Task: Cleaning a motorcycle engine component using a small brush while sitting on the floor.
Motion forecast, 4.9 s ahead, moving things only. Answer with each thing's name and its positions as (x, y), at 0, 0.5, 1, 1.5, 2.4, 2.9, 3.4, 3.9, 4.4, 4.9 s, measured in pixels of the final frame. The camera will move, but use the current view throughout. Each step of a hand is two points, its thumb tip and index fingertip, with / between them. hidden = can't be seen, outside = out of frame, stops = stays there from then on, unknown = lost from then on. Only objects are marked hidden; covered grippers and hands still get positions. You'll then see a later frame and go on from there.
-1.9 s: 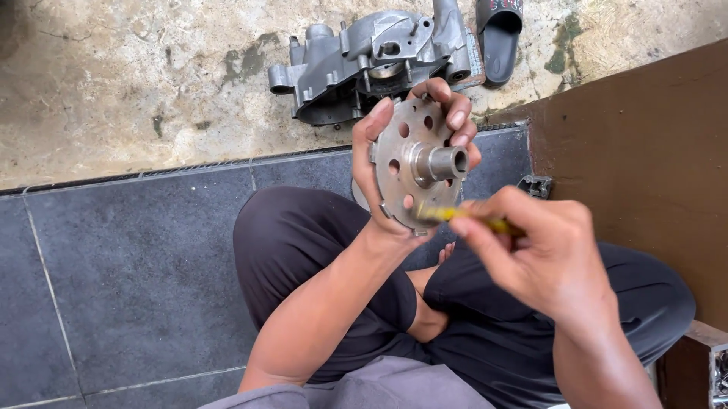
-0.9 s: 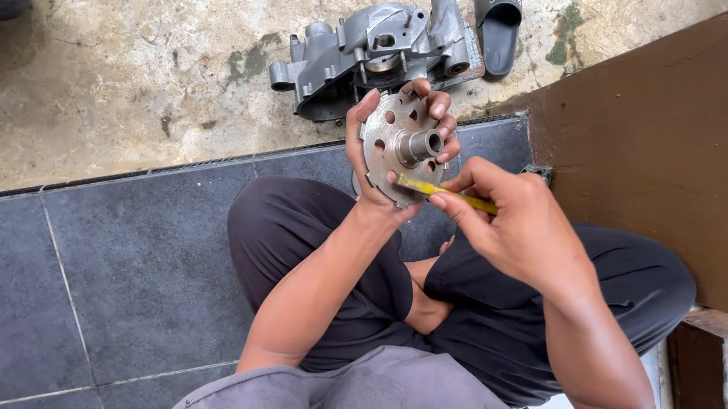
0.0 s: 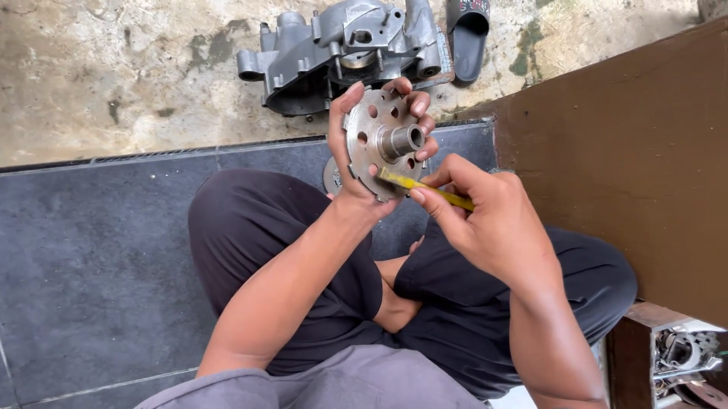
perforated metal disc with hub: (384, 144) (390, 144) (393, 142) (389, 140) (388, 147) (391, 149) (394, 151) (393, 150) (397, 146) (404, 156)
small yellow wire brush: (423, 190) (434, 189) (435, 177) (431, 178) (427, 182) (423, 180) (424, 175) (418, 173) (444, 180) (415, 158)
left hand: (358, 88)/(405, 88) (362, 94)/(405, 89) (363, 92)/(404, 87) (360, 89)/(405, 87) (360, 99)/(402, 94) (366, 113)/(396, 102) (368, 118)/(393, 106) (370, 119)/(396, 107) (368, 108)/(399, 97) (380, 123)/(413, 106)
right hand: (423, 190)/(439, 194) (430, 188)/(446, 190) (432, 182)/(449, 183) (428, 184)/(445, 186) (425, 191)/(442, 194) (426, 190)/(438, 192) (426, 187)/(439, 191) (423, 186)/(436, 188) (454, 204)/(448, 162) (438, 205)/(419, 166)

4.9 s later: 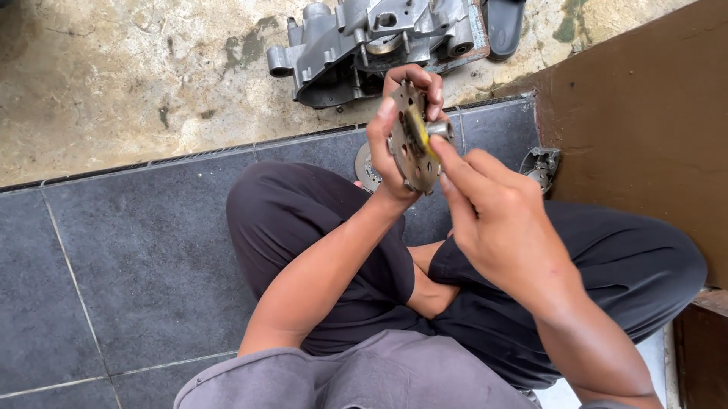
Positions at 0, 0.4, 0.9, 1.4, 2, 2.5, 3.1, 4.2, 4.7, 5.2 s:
perforated metal disc with hub: (413, 136) (408, 132) (406, 126) (406, 124) (411, 130) (412, 133) (411, 134) (416, 134) (405, 113) (404, 115)
small yellow wire brush: (424, 139) (420, 144) (422, 130) (419, 126) (426, 126) (430, 140) (427, 130) (433, 123) (483, 88) (442, 96)
left hand: (386, 101)/(422, 80) (381, 97)/(417, 81) (383, 85)/(417, 72) (381, 86)/(412, 71) (392, 99)/(419, 74) (404, 114)/(419, 77) (404, 116)/(419, 76) (414, 115)/(429, 76) (386, 74)/(420, 36) (379, 54)/(446, 24)
right hand: (451, 189)/(429, 147) (450, 195)/(427, 152) (446, 181)/(429, 142) (449, 177)/(426, 142) (452, 174)/(427, 141) (458, 186)/(434, 156) (451, 182)/(424, 147) (451, 167)/(433, 138) (469, 115)/(480, 69) (421, 134)/(434, 84)

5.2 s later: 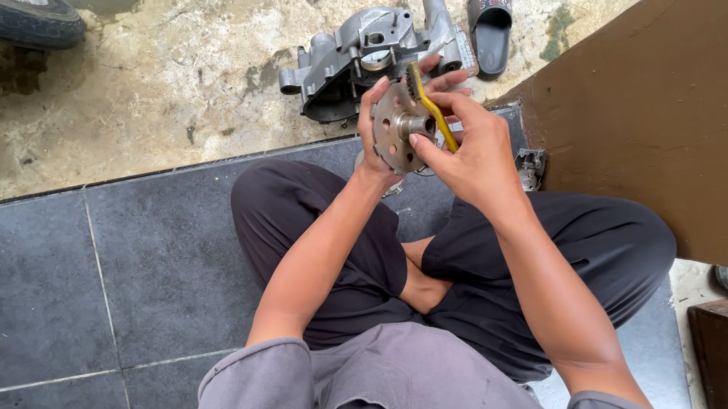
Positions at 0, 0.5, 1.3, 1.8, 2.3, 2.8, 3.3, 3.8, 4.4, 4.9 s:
perforated metal disc with hub: (405, 127) (435, 124) (403, 122) (414, 150) (418, 147) (415, 124) (427, 106) (425, 116) (411, 124) (409, 128)
small yellow wire brush: (433, 109) (456, 100) (429, 99) (435, 122) (442, 128) (450, 136) (457, 122) (450, 121) (433, 147) (434, 155)
left hand: (384, 81)/(436, 57) (421, 86)/(440, 83) (399, 135)/(395, 99) (415, 153)/(412, 130) (432, 156)/(418, 132) (444, 135)/(413, 105) (454, 126)/(431, 91) (445, 124)/(422, 102) (429, 124)/(407, 114) (423, 123)/(403, 117)
right hand: (418, 140)/(427, 100) (442, 123)/(459, 90) (418, 120)/(433, 109) (451, 153)/(453, 141) unknown

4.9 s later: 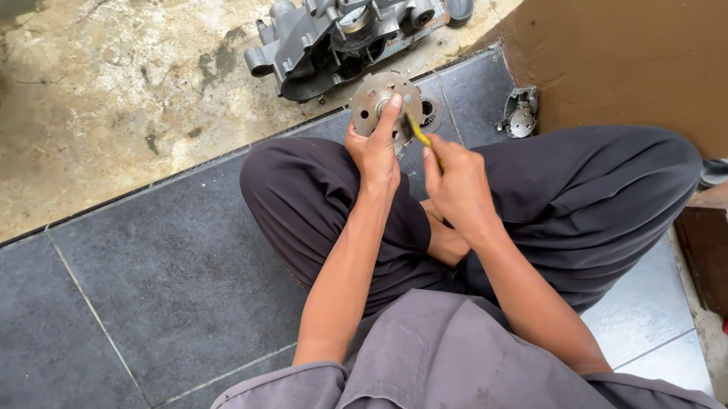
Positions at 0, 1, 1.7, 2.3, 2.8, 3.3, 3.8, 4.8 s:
perforated metal disc with hub: (386, 108) (402, 112) (409, 120) (412, 123) stops
small yellow wire brush: (422, 136) (439, 120) (452, 118) (443, 122) (441, 121) (438, 127) (440, 123) (428, 134)
left hand: (400, 100)/(375, 95) (417, 103)/(394, 95) (424, 116)/(403, 99) (429, 124)/(408, 103) (434, 122)/(405, 104) (433, 123)/(407, 106) (438, 118)/(393, 107) (428, 124)/(403, 109)
right hand: (429, 150)/(426, 136) (449, 146)/(444, 120) (455, 148)/(453, 121) (449, 151)/(447, 123) (442, 155)/(444, 125) (440, 157)/(441, 127) (445, 151)/(445, 123) (436, 160)/(434, 134)

